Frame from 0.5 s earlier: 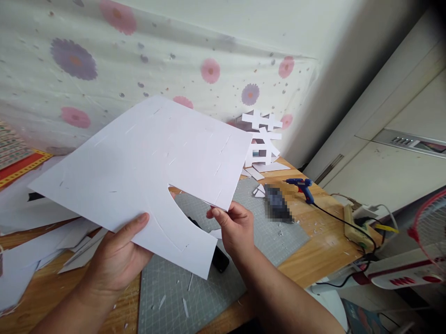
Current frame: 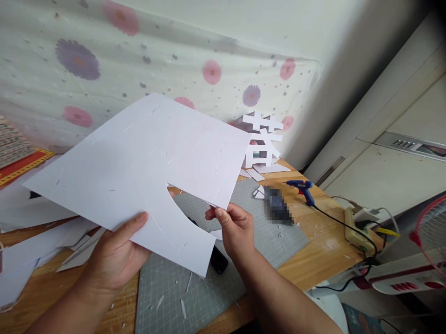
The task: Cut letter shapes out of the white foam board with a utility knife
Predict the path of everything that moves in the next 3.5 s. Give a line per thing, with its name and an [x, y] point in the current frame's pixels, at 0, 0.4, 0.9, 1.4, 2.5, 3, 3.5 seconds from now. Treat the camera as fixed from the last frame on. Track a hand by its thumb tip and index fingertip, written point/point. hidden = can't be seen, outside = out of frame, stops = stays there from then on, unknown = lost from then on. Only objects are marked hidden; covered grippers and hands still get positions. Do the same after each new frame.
large white foam board with curved notch: [148, 173] [145, 172] [154, 180] [160, 183] [144, 170] [175, 178] [204, 186]
black utility knife: [217, 258] [217, 258] [217, 258] [217, 258] [217, 262] [199, 224] [204, 230]
left hand: [150, 209]/[149, 186] [154, 209]/[150, 185] [159, 213]/[160, 190] [160, 216]/[168, 196] [139, 207]/[144, 187] unknown
right hand: [215, 209]/[210, 215] [212, 212]/[208, 210] [207, 213]/[208, 213] [203, 214]/[206, 221] [199, 247]/[196, 236] [201, 237]/[191, 231] [190, 241]/[193, 235]

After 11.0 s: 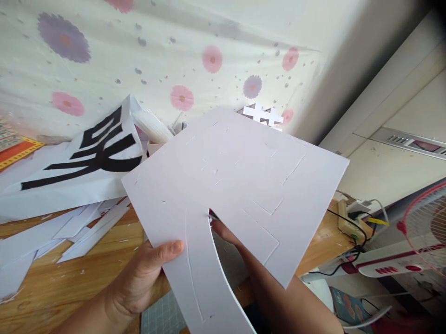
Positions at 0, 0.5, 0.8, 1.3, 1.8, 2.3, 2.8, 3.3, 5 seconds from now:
large white foam board with curved notch: [222, 193] [213, 187] [208, 184] [210, 185] [191, 180] [144, 166] [151, 175] [151, 174] [166, 181]
black utility knife: hidden hidden hidden [212, 214] [215, 211] [219, 208] [223, 203] [222, 204] hidden
left hand: [186, 241]/[193, 230] [182, 238]/[187, 232] [181, 232]/[190, 209] [185, 237]/[192, 225] [177, 224]/[184, 200] [163, 211]/[163, 183] [169, 218]/[166, 188] [171, 223]/[165, 190] [181, 229]/[181, 198]

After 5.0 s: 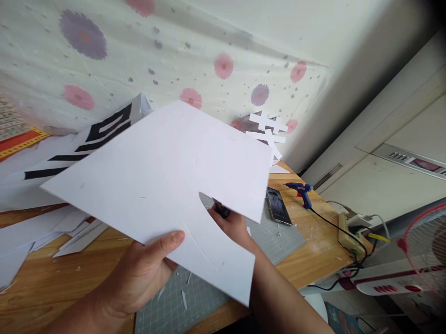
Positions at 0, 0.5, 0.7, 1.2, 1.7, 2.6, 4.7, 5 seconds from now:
large white foam board with curved notch: [173, 181] [172, 181] [185, 186] [127, 150] [115, 149] [100, 149] [193, 226] [190, 221]
black utility knife: hidden [225, 209] [221, 212] [234, 206] [246, 230] hidden [269, 256] [299, 230]
curved triangular foam offcut: [248, 232] [248, 232] [248, 232] [248, 232] [233, 241] hidden [246, 183] [246, 183]
left hand: [185, 230]/[186, 199] [181, 227]/[180, 196] [185, 230]/[186, 200] [155, 195]/[139, 166] [161, 196]/[153, 179] [149, 189]/[144, 176] unknown

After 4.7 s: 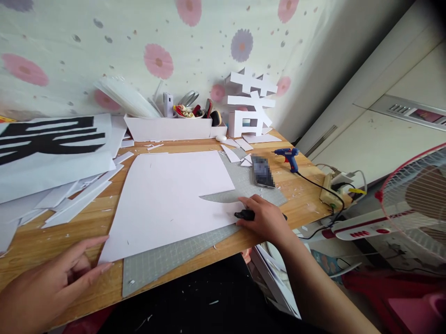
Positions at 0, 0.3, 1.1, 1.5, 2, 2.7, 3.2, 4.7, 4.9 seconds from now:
large white foam board with curved notch: [174, 197] [175, 194] [162, 200] [141, 205] stops
black utility knife: [247, 215] [272, 190] [286, 204] [272, 204] [250, 202] [245, 203] [244, 209] [251, 230] [253, 233]
right hand: [241, 219]/[239, 200] [260, 188]/[259, 186] [271, 198]/[263, 183] [250, 192]/[243, 186] [231, 192]/[231, 186] [227, 194]/[228, 187] [228, 198]/[227, 190] [236, 215]/[230, 206] [236, 218]/[231, 209]

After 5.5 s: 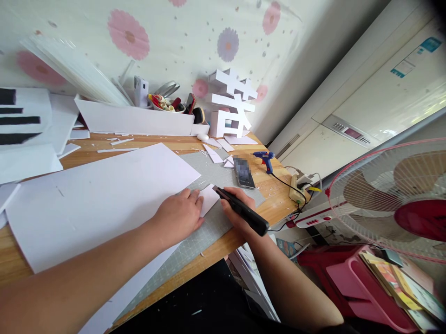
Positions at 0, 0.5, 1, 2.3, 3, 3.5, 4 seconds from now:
large white foam board with curved notch: [102, 217] [102, 217] [102, 217] [102, 217] [102, 217] [102, 217] [144, 200]
black utility knife: [242, 211] [232, 205] [231, 208] [232, 198] [227, 197] [231, 218] hidden
left hand: [200, 217]/[200, 201] [200, 217]/[200, 199] [200, 216]/[200, 199] [200, 213]/[201, 204] [199, 214]/[202, 204] [199, 221]/[203, 211] [187, 244]/[199, 232]
right hand: [223, 202]/[222, 193] [214, 198]/[213, 189] [214, 201]/[212, 193] [213, 192]/[216, 172] [210, 191]/[213, 171] [216, 200]/[216, 184] unknown

